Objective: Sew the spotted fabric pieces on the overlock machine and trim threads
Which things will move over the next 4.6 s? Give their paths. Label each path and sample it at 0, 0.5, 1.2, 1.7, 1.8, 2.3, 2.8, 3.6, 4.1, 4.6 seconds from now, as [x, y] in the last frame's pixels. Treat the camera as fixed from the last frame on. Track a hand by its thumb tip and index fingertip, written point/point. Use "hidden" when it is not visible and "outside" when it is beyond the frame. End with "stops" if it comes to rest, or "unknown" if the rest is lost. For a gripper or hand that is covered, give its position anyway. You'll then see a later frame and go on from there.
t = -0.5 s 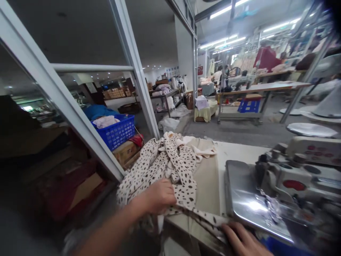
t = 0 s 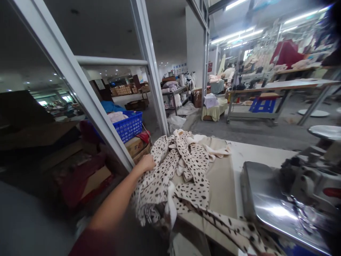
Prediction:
spotted fabric strip: [221, 223] [221, 223] [221, 223] [221, 223] [221, 223] [221, 223] outside [256, 245] [254, 230] [250, 244]
spotted fabric strip: [159, 151] [172, 165] outside outside outside outside outside outside stops
left hand: [157, 162]/[154, 160] [171, 172]/[174, 157] [247, 230]/[239, 200] outside/[282, 251] outside outside [245, 243]/[264, 239] [197, 209]/[202, 209] [188, 185]/[195, 186] [174, 204]/[191, 198]

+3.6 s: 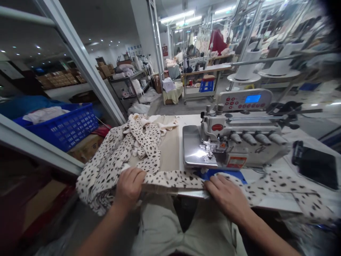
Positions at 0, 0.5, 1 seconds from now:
spotted fabric strip: [170, 180] [163, 169] [170, 182]
left hand: [143, 177]/[148, 175] [133, 160]/[139, 159] [126, 183]/[142, 171]
right hand: [210, 187]/[207, 188] [216, 182]/[213, 180] [207, 187]/[206, 191]

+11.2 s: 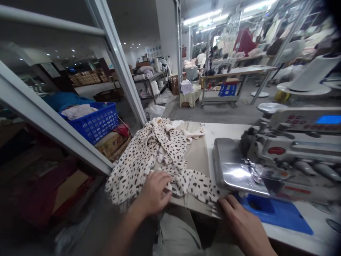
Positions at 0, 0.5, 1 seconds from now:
spotted fabric strip: [198, 186] [218, 208] [222, 210]
left hand: [168, 191]/[173, 181] [174, 189]/[174, 195] [191, 200]/[186, 196]
right hand: [231, 208]/[219, 201] [260, 249]/[258, 246] [249, 239]/[254, 243]

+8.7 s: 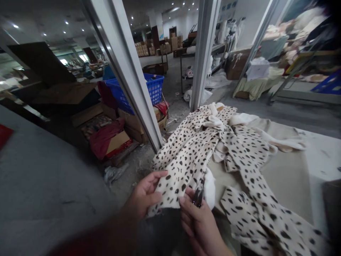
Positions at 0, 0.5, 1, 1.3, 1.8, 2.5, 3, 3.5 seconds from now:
black thread snips: [199, 196] [194, 155] [212, 139] [228, 134] [218, 143] [217, 137] [216, 125] [290, 160]
spotted fabric piece: [184, 171] [169, 160] [182, 160] [195, 160] [191, 167] [210, 136] stops
spotted fabric piece: [170, 146] [170, 146] [170, 146] [170, 146] [166, 145] [174, 155] [194, 141] [209, 153]
left hand: [163, 195]/[166, 173] [148, 186]/[150, 171] [171, 190]/[174, 176] [181, 205]/[183, 192] [161, 175]/[163, 176] unknown
right hand: [182, 195]/[187, 192] [178, 155]/[188, 160] [201, 141]/[206, 143] [213, 137]/[224, 140] [206, 144]/[212, 137] [178, 146]/[178, 156] [198, 149]/[199, 154] [261, 162]/[269, 174]

